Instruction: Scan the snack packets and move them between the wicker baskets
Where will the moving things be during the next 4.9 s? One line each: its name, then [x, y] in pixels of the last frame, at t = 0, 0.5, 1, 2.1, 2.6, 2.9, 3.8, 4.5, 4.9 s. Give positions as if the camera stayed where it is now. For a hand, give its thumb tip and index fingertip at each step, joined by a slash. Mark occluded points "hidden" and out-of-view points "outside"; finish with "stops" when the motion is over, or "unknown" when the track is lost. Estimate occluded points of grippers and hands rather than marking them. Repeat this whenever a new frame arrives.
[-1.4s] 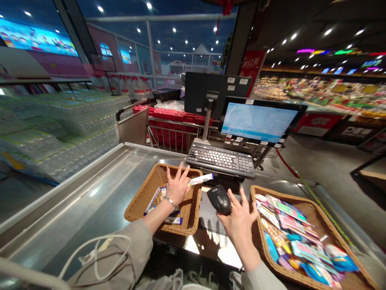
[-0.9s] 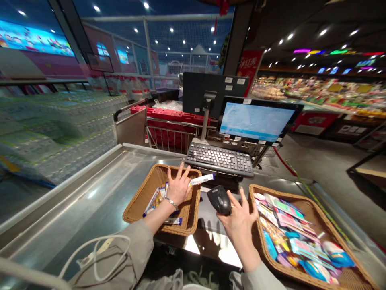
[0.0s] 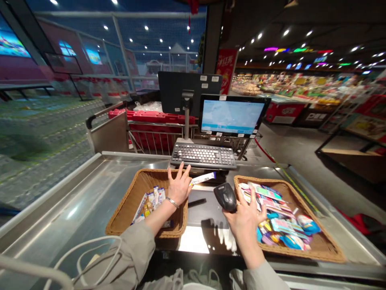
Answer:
black barcode scanner: [226, 197] [248, 204] [271, 214] [329, 251] [283, 221] [256, 203] [209, 193] [203, 192] [206, 192]
long white and purple snack packet: [203, 178] [227, 182] [251, 188] [297, 222] [280, 222] stops
left hand: [191, 184]/[192, 182] [213, 185]/[213, 183] [235, 190]/[234, 188] [280, 224]/[275, 212] [253, 202]/[252, 186] [229, 196]/[226, 177] [160, 196]/[160, 182] [146, 202]/[151, 195] [152, 205]/[154, 207]
right hand: [228, 205]/[229, 201] [249, 211]/[252, 211] [271, 221]/[275, 221] [327, 256]/[328, 260] [283, 227]/[286, 227] [255, 210]/[258, 209] [212, 200]/[212, 198] [204, 198]/[207, 197] [207, 199]/[209, 197]

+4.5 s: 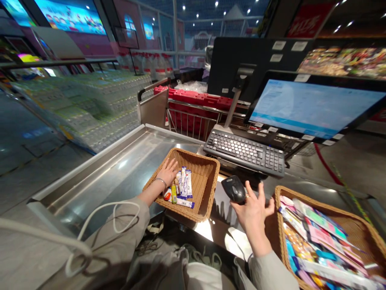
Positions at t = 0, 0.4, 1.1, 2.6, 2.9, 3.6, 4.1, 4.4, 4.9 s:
black barcode scanner: [234, 189] [237, 190] [240, 192] [239, 192] [239, 191] [238, 191] [238, 193] [239, 194] [240, 197]
thin brown and white snack bar: hidden hidden [178, 179] [187, 177] [195, 170] [212, 171] [216, 173] [219, 173] [221, 174]
left hand: [174, 177]/[179, 172] [178, 181]/[180, 183] [176, 188]/[180, 184] [183, 173]/[183, 173] [191, 168]/[189, 168] [205, 169]/[203, 169] [209, 171]/[207, 170] [211, 171]/[209, 171] [213, 171]/[211, 171]
right hand: [235, 196]/[237, 196] [237, 198]/[240, 196] [240, 199]/[242, 199] [240, 199]/[241, 197] [241, 199]/[241, 198] [242, 201]/[241, 196] [243, 203]/[241, 199] [244, 205]/[241, 200] [245, 208]/[242, 204]

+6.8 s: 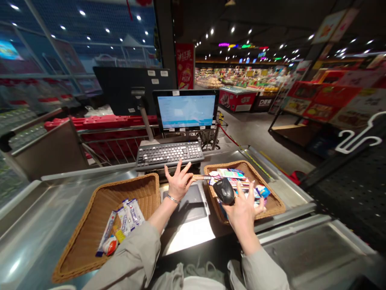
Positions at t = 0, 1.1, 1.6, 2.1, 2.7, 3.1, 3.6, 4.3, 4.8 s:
black barcode scanner: [224, 190] [257, 198] [258, 197] [246, 190] [211, 186] [189, 189] [178, 194] stops
thin brown and white snack bar: [202, 177] [234, 179] [241, 177] [238, 177] hidden hidden hidden hidden hidden
yellow candy stick pack: [119, 236] [119, 236] [119, 236] [119, 236] [119, 236] [119, 236] [119, 236] [119, 236] [121, 245]
left hand: [194, 177]/[193, 176] [228, 179]/[225, 180] [234, 179]/[235, 178] [229, 177]/[228, 167] [185, 186]/[181, 173] [141, 200]/[140, 189] [115, 222]/[119, 210] [118, 233]/[123, 230] [125, 233]/[125, 236]
right hand: [225, 196]/[228, 194] [258, 204]/[260, 202] [259, 203]/[261, 201] [248, 197]/[250, 194] [212, 191]/[214, 189] [192, 196]/[194, 193] [180, 200]/[183, 197] stops

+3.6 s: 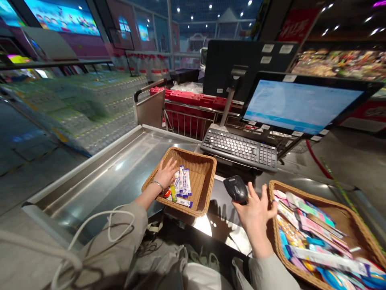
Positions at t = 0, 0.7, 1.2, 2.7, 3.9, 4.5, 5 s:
black barcode scanner: [236, 189] [235, 190] [238, 191] [241, 189] [245, 193] [248, 196] [266, 204]
yellow candy stick pack: [174, 193] [174, 193] [173, 195] [206, 167] [231, 171] [233, 171] [244, 175]
left hand: [175, 177]/[179, 170] [172, 184]/[175, 185] [176, 187]/[175, 190] [199, 168]/[204, 166] [222, 171]/[227, 169] [224, 172]/[229, 170] [235, 176]/[242, 174]
right hand: [237, 196]/[239, 195] [236, 198]/[239, 197] [238, 199]/[241, 196] [243, 198]/[244, 196] [249, 204]/[247, 199] [251, 206]/[250, 203] [266, 211]/[268, 208]

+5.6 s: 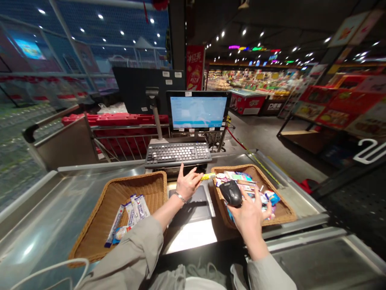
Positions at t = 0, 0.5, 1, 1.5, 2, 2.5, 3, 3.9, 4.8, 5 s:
black barcode scanner: [231, 193] [248, 197] [262, 203] [271, 207] [266, 202] [247, 193] [215, 189] [191, 195] [195, 194] [196, 193]
yellow candy stick pack: [207, 176] [220, 177] [231, 180] [241, 178] [241, 172] stops
white and orange chocolate egg: [123, 234] [123, 234] [123, 234] [123, 234] [123, 234] [123, 234] [123, 234] [123, 234] [130, 226] [128, 225]
left hand: [201, 180]/[205, 176] [216, 181]/[219, 178] [229, 182]/[232, 180] [238, 178]/[240, 176] [237, 178]/[237, 169] [223, 180]/[221, 167] [186, 189]/[181, 173] [129, 222]/[133, 210] [137, 229]/[136, 223] [130, 238]/[132, 229]
right hand: [230, 198]/[233, 198] [245, 202]/[250, 200] [261, 208]/[263, 208] [271, 211]/[272, 212] [264, 208]/[266, 209] [244, 197]/[249, 196] [215, 194]/[218, 189] [193, 202]/[195, 195] [196, 201]/[198, 196] [198, 199]/[200, 196]

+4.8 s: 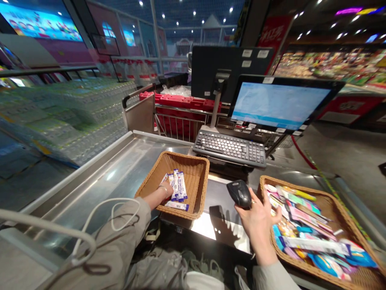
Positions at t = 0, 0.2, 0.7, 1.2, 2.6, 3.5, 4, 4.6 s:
black barcode scanner: [239, 193] [241, 194] [240, 191] [240, 190] [238, 192] [245, 196] [245, 197] [245, 200]
white and orange chocolate egg: [169, 191] [169, 190] [178, 187] [176, 186] [208, 167] [229, 172] stops
left hand: [174, 196]/[174, 191] [169, 201]/[171, 195] [178, 192]/[180, 184] [172, 193]/[174, 187] [206, 172]/[208, 163] [226, 177]/[229, 168] stops
right hand: [240, 201]/[241, 197] [242, 200]/[244, 198] [241, 198]/[242, 194] [241, 198]/[242, 194] [243, 202]/[242, 199] [249, 208]/[247, 200] [250, 209]/[248, 201] [251, 211]/[247, 204]

